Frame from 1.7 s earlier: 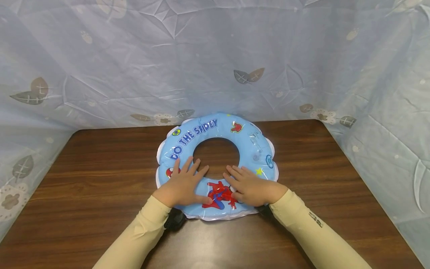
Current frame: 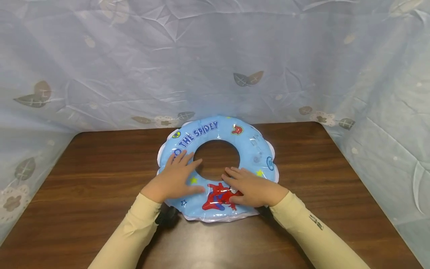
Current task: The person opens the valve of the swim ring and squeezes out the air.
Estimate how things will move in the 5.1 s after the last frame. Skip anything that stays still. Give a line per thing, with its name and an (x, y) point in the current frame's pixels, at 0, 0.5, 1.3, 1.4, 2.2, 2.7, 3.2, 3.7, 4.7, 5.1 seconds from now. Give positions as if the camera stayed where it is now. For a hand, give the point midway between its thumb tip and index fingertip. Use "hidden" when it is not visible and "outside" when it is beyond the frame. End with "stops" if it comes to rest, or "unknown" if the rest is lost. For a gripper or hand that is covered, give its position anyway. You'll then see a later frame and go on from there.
left hand: (203, 174) (196, 172) (197, 176) (198, 176) (196, 186) (201, 189) (214, 194) (215, 192) (208, 197) (213, 198)
right hand: (225, 189) (233, 191) (236, 188) (237, 187) (240, 179) (249, 167) (256, 164) (241, 165) (231, 189) (238, 183)

